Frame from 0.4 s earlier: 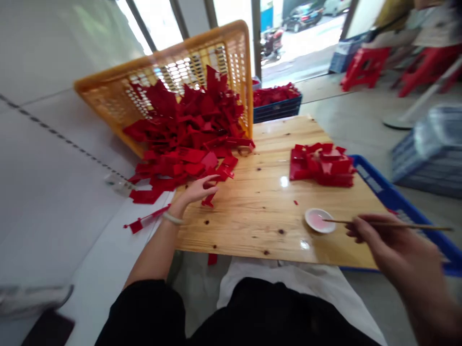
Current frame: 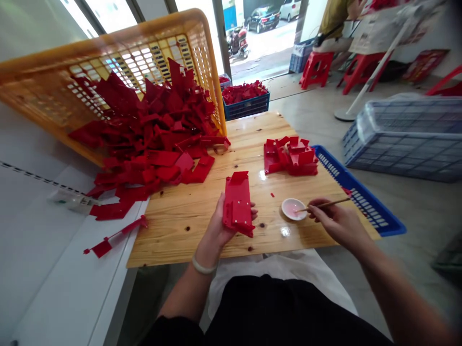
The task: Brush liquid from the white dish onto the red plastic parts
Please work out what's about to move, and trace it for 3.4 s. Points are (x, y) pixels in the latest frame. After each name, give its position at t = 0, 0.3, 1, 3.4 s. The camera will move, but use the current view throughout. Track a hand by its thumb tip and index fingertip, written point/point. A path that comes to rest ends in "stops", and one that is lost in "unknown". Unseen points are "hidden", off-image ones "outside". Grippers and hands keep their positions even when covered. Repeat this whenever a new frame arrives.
thin wooden brush: (325, 205) (325, 204) (337, 204) (320, 204)
red plastic part: (238, 204) (243, 203) (250, 209) (258, 212)
left hand: (223, 192)/(249, 200) (227, 195)/(252, 199) (232, 196)/(264, 207) (245, 193)/(261, 204)
right hand: (308, 205)/(308, 207) (308, 206)/(310, 209) (318, 201)/(315, 199) (295, 210)/(290, 206)

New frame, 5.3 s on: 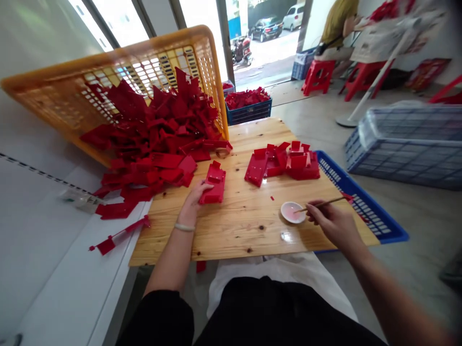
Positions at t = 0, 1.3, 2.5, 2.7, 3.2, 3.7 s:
thin wooden brush: (323, 204) (340, 199) (318, 211) (320, 210) (320, 207) (315, 212)
red plastic part: (214, 184) (242, 207) (261, 220) stops
left hand: (214, 183)/(212, 178) (230, 197)/(256, 201) (242, 204)/(260, 206) (243, 204)/(260, 208) (244, 202)/(270, 212) (247, 204)/(263, 208)
right hand: (305, 204)/(306, 206) (313, 199)/(313, 201) (288, 210)/(287, 206) (288, 209)/(289, 205) (289, 206)/(290, 205) (284, 210)/(283, 208)

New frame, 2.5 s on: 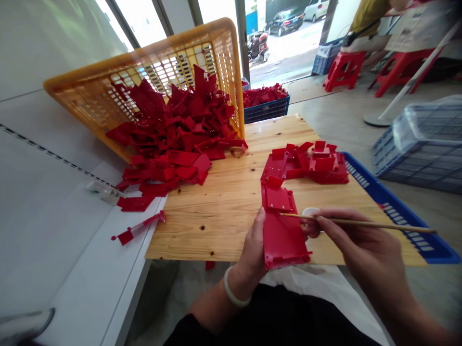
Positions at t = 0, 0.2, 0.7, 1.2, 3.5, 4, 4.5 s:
red plastic part: (283, 226) (284, 226) (283, 227) (283, 227) (299, 162) stops
red plastic part: hidden hidden hidden hidden hidden (226, 180) (243, 185)
red plastic part: hidden hidden hidden hidden hidden (178, 175) (193, 189)
left hand: (262, 207)/(280, 211) (263, 207)/(281, 212) (265, 205)/(292, 217) (268, 208)/(283, 212) unknown

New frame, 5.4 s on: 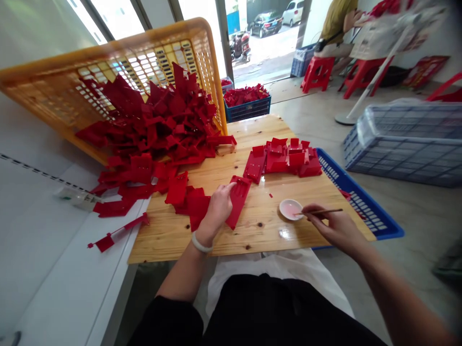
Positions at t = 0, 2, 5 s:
right hand: (306, 213)/(303, 214) (281, 211)/(278, 207) unknown

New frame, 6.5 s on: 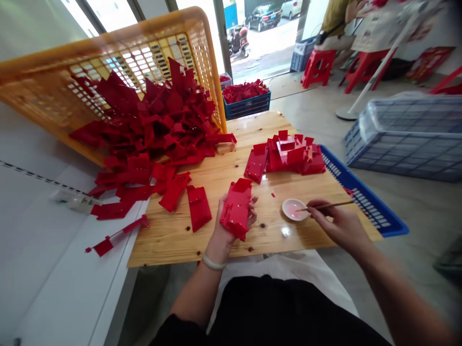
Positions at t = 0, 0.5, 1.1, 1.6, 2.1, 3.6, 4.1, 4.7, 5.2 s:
thin wooden brush: (325, 206) (323, 204) (343, 204) (320, 203) (320, 204) (344, 208) (335, 206) (328, 205) (326, 201)
red plastic part: (237, 209) (245, 207) (256, 216) (257, 219) (257, 218) (259, 161) (261, 156) stops
red plastic part: (199, 207) (199, 207) (199, 207) (199, 207) (199, 207) (199, 207) (194, 214) (199, 204) (226, 208)
left hand: (231, 191)/(249, 193) (229, 195)/(256, 204) (238, 200)/(266, 209) (236, 203)/(271, 209) (237, 201)/(264, 204) (254, 143)/(257, 150) (210, 180)/(212, 179) (206, 197)/(198, 195) (218, 194)/(236, 192)
right hand: (308, 210)/(307, 209) (310, 209)/(310, 211) (311, 206)/(307, 203) (294, 207)/(290, 205) (296, 210)/(290, 208) (316, 214)/(313, 208) unknown

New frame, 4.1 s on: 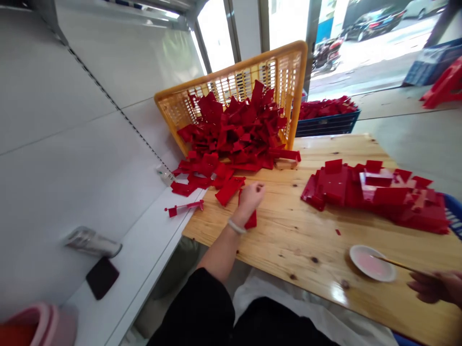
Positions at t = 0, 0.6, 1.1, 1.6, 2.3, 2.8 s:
thin wooden brush: outside (445, 278) (442, 273) (445, 275) (444, 275) (426, 271)
red plastic part: (248, 211) (254, 205) (286, 217) (301, 219) (321, 238) (318, 240)
left hand: (266, 188)/(267, 188) (257, 202)/(249, 198) (272, 203)/(292, 209) (281, 205)/(301, 210) (299, 217)/(327, 238) (299, 220)/(334, 242)

